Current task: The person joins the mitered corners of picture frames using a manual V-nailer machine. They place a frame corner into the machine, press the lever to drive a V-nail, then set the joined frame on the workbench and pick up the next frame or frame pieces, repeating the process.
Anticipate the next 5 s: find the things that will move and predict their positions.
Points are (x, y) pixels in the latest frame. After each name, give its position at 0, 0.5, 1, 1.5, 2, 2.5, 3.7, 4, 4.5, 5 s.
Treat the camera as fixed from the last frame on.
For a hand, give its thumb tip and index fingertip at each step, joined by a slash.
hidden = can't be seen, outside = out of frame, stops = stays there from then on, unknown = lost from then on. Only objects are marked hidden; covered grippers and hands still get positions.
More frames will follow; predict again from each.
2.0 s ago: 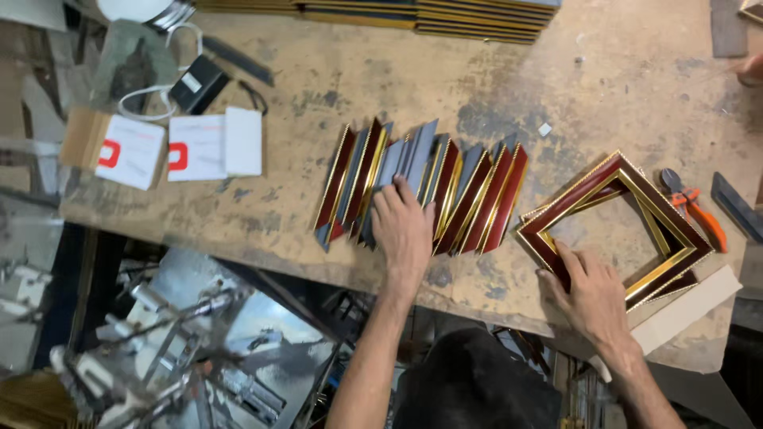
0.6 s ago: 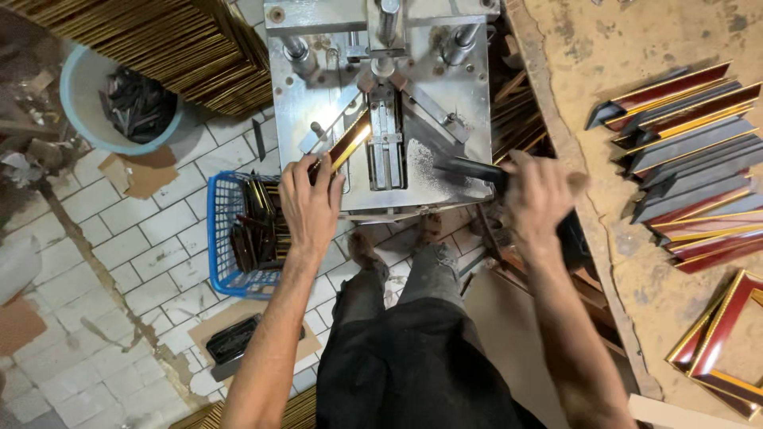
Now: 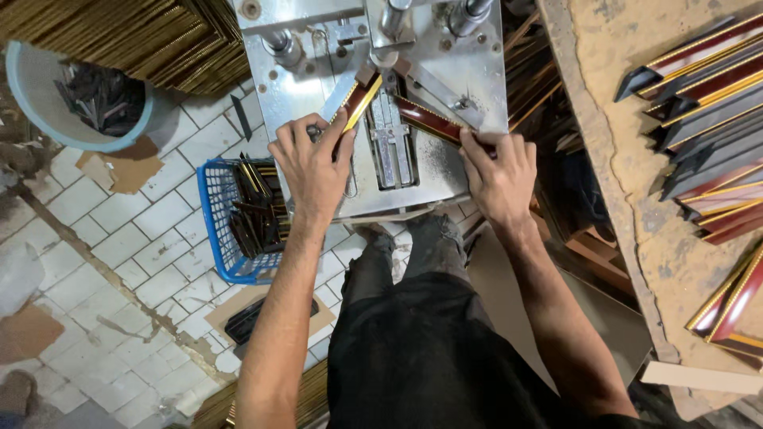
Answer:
red and gold moulding strip: (352, 110) (355, 109) (347, 111) (336, 125) (352, 194) (352, 194) (352, 194) (352, 194) (352, 194) (324, 255)
red and gold moulding strip: (441, 125) (419, 99) (413, 99) (415, 112) (423, 175) (423, 175) (423, 175) (423, 175) (423, 175) (369, 180)
red and gold moulding strip: hidden hidden hidden hidden hidden hidden (354, 105) (356, 108) (359, 103) (415, 138)
red and gold moulding strip: hidden hidden hidden hidden hidden hidden (427, 102) (426, 102) (423, 103) (457, 223)
left hand: (352, 136)/(342, 113) (355, 137)/(345, 113) (349, 142)/(341, 127) (320, 146)/(309, 131) (676, 147)/(701, 104) (622, 136)/(628, 97) (354, 134)/(344, 116) (356, 137)/(345, 115) (361, 132)/(351, 115) (354, 194)/(345, 177)
right hand: (462, 156)/(464, 135) (423, 119)/(427, 99) (415, 126)/(424, 108) (491, 151)/(476, 137) (733, 161)/(724, 143) (747, 189)/outside (439, 129)/(442, 111) (429, 120)/(432, 103) (424, 120)/(435, 108) (444, 160)/(433, 134)

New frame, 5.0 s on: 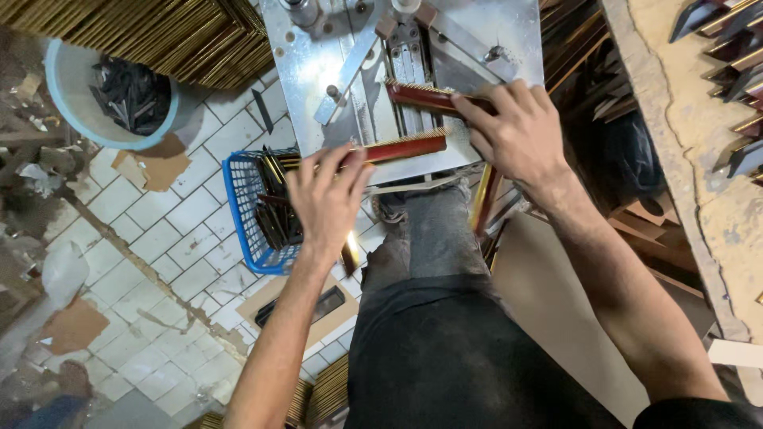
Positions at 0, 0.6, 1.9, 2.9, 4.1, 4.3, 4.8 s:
red and gold moulding strip: (347, 232) (397, 186) (476, 71) (471, 119) outside stops
red and gold moulding strip: (391, 150) (371, 76) (465, 161) (552, 170) outside stops
red and gold moulding strip: (439, 100) (451, 64) (396, 179) (468, 240) outside stops
red and gold moulding strip: (488, 191) (464, 160) (376, 66) (415, 190) outside stops
red and gold moulding strip: hidden hidden hidden hidden outside outside (422, 162)
left hand: (375, 167)/(365, 150) (380, 98)/(368, 84) (382, 90)/(368, 72) (420, 210)/(405, 196) (701, 144)/(724, 117) (715, 174)/(757, 159) (424, 174)/(415, 146)
right hand: (471, 123)/(458, 95) (449, 82)/(453, 57) (451, 84)/(456, 57) (471, 255)/(460, 232) outside outside (602, 184)/(614, 143)

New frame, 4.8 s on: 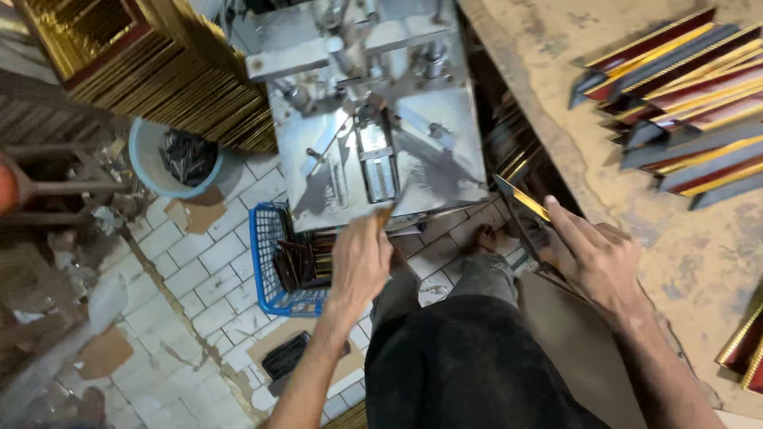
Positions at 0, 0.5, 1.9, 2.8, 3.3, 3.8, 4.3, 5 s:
red and gold moulding strip: (384, 214) (352, 142) (350, 154) (346, 152) (346, 152) (345, 169) (345, 206) (345, 206)
red and gold moulding strip: (533, 206) (434, 149) (413, 146) (422, 147) (422, 147) (400, 147) (407, 194) (407, 194)
red and gold moulding strip: hidden hidden hidden (686, 142) (552, 186) (333, 160) (358, 137) (361, 139)
red and gold moulding strip: hidden hidden hidden hidden (566, 220) (401, 159) (433, 156) (415, 136)
left hand: (391, 224)/(385, 202) (352, 175)/(343, 160) (323, 162)/(314, 151) (657, 122)/(666, 112) (528, 199)/(516, 176) (322, 200)/(315, 179) (355, 162)/(348, 146) (357, 164)/(351, 149)
right hand: (540, 237)/(540, 202) (441, 171)/(441, 151) (438, 182)/(442, 160) (734, 218)/(738, 209) (582, 214)/(578, 188) (423, 183)/(405, 150) (447, 180)/(450, 161) (413, 149)/(418, 135)

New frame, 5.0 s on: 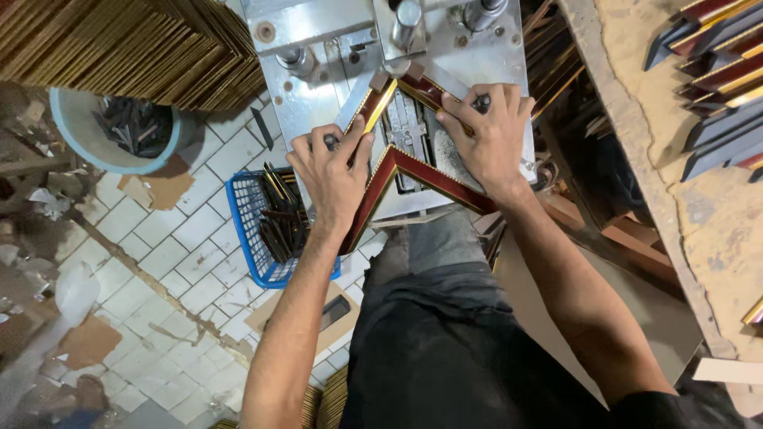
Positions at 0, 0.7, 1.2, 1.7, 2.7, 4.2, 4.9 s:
red and gold moulding strip: (370, 200) (384, 209) (394, 215) (424, 252) (452, 106) outside outside
red and gold moulding strip: (444, 181) (415, 198) (369, 113) (353, 213) (456, 198) outside outside
red and gold moulding strip: (373, 107) (397, 133) (446, 108) (386, 133) (392, 218) outside outside
red and gold moulding strip: (441, 101) (486, 206) (456, 199) (471, 172) (370, 114) outside outside
red and gold moulding strip: hidden hidden hidden hidden hidden (668, 88) (368, 131)
red and gold moulding strip: hidden hidden hidden hidden hidden outside (460, 141)
left hand: (371, 140)/(362, 121) (383, 197)/(388, 178) (378, 135)/(368, 121) (382, 240)/(366, 231) (381, 125)/(367, 124) (634, 115)/(620, 98) (353, 171)/(346, 154)
right hand: (438, 118)/(445, 100) (453, 161)/(438, 137) (437, 118)/(443, 99) (425, 152)/(393, 128) (438, 120)/(447, 100) (749, 157)/(759, 118) (481, 166)/(483, 148)

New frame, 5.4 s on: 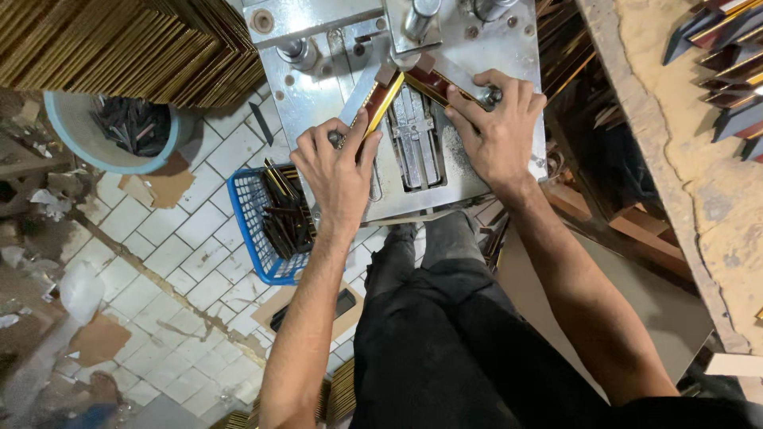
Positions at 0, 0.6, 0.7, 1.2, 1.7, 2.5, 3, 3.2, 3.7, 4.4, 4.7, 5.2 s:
red and gold moulding strip: (374, 110) (371, 106) (370, 114) (358, 130) (350, 124) (350, 124) (375, 148) (382, 155) (379, 187) (379, 187) (362, 163) (396, 204)
red and gold moulding strip: (447, 91) (447, 91) (435, 93) (437, 111) (456, 107) (456, 107) (456, 107) (456, 107) (456, 107) (456, 107) (420, 108) (365, 109)
red and gold moulding strip: hidden hidden hidden hidden outside (499, 165) (349, 158) (355, 108) (373, 96) (370, 102) (392, 112) (439, 86)
red and gold moulding strip: hidden hidden hidden hidden (718, 116) (612, 138) (471, 136) (429, 135) (462, 104) (441, 90) (449, 106) (460, 191)
left hand: (379, 140)/(364, 117) (370, 138)/(357, 121) (366, 136)/(355, 121) (390, 158)/(376, 156) (720, 116)/(756, 92) (492, 171)/(488, 158) (346, 183)/(337, 161) (350, 129)/(345, 111) (375, 121)/(365, 101) (375, 124)/(363, 108) (427, 174)/(425, 143) (366, 138)/(352, 127)
right hand: (448, 112)/(451, 93) (439, 120)/(449, 98) (433, 118)/(448, 102) (697, 108)/(710, 53) (735, 100)/(738, 73) (609, 159)/(607, 145) unknown

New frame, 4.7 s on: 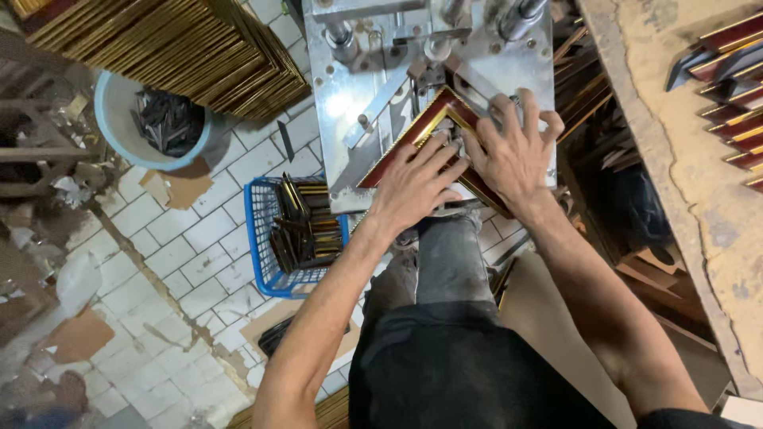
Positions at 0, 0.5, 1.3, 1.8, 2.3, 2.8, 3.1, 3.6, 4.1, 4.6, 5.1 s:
red and gold moulding strip: (387, 167) (417, 210) (443, 256) (473, 133) (475, 113) (466, 146) (519, 166) outside outside hidden hidden
red and gold moulding strip: (451, 114) (398, 112) (378, 208) (491, 218) (475, 205) (459, 237) (593, 232) outside outside hidden hidden
red and gold moulding strip: (423, 119) (469, 99) (416, 143) (423, 243) (414, 215) (387, 218) (501, 287) outside outside hidden hidden
red and gold moulding strip: (477, 119) (481, 203) (496, 185) (393, 148) (399, 115) (396, 137) (451, 222) outside outside hidden hidden
red and gold moulding strip: hidden hidden hidden hidden hidden hidden hidden hidden (617, 222) (409, 176) (405, 119)
red and gold moulding strip: hidden hidden hidden hidden hidden hidden hidden outside (746, 186) outside (496, 135)
left hand: (449, 186)/(450, 155) (394, 144)/(382, 133) (400, 246)/(382, 237) (419, 170)/(399, 135) (406, 135)/(398, 125) (389, 205)/(361, 213) (463, 237)/(459, 227) (718, 189)/(725, 138) (623, 186)/(637, 189) (377, 210)/(383, 204) (396, 161)/(381, 131)
right hand: (467, 134)/(482, 122) (482, 133)/(488, 112) (442, 159)/(431, 130) (480, 201)/(504, 195) (471, 133)/(474, 114) (460, 185)/(462, 151) (511, 299)/(514, 269) outside outside outside (509, 171)/(512, 144)

